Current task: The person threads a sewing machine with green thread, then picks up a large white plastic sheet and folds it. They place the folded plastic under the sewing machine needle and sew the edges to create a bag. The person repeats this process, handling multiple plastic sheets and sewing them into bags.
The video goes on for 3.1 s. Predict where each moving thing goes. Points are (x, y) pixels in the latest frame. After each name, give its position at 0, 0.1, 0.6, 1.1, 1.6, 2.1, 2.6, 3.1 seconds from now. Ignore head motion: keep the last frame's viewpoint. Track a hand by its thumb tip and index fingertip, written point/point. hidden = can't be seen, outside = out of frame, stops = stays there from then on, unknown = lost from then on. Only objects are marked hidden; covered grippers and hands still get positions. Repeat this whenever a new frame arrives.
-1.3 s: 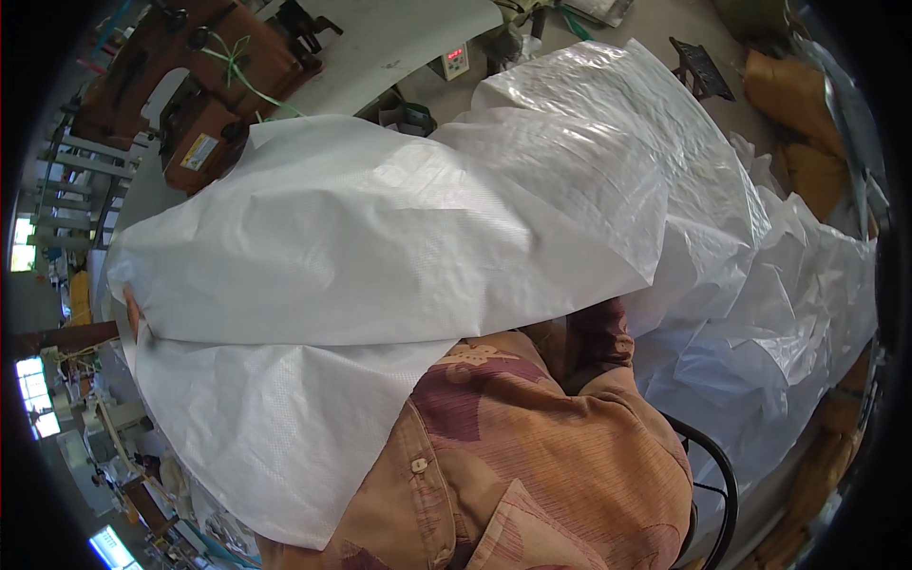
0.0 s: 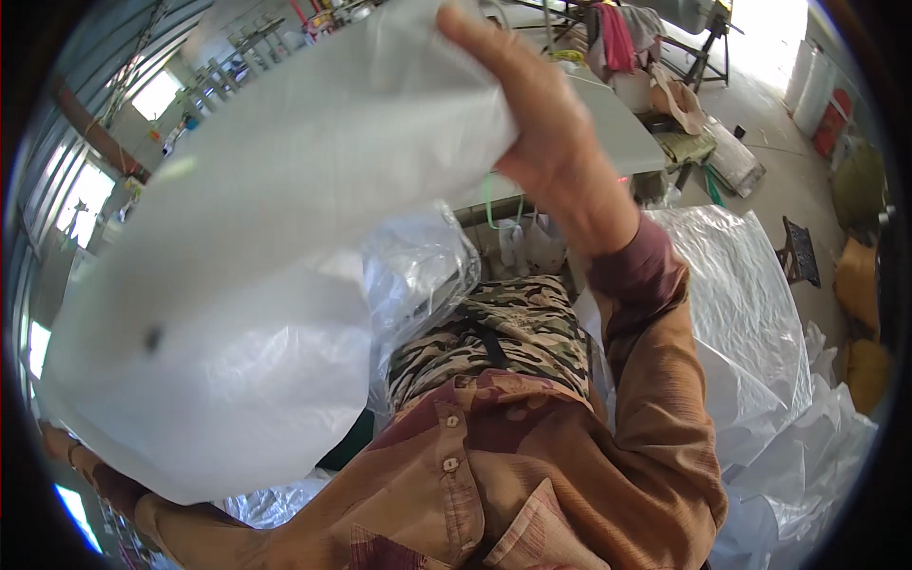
white woven plastic sheet: (264, 264) (264, 288) (343, 327) (323, 318) (323, 315) (306, 299) (301, 317) (297, 317)
clear plastic liner bag: (418, 271) (418, 271) (418, 271) (418, 271) (199, 322) (178, 288) (184, 322) (179, 329)
left hand: (101, 385)/(98, 393) (103, 402)/(102, 412) (172, 267)/(171, 255) (398, 196)/(388, 177) (393, 188)/(390, 185) (385, 187)/(381, 189) (384, 196)/(377, 198) (373, 195)/(369, 193)
right hand: (443, 11)/(411, 37) (411, 101)/(408, 126) (435, 225)/(444, 234) (439, 230)/(437, 225) (426, 188)/(430, 177) (394, 177)/(401, 181) (389, 198)/(399, 202) (385, 205)/(388, 203)

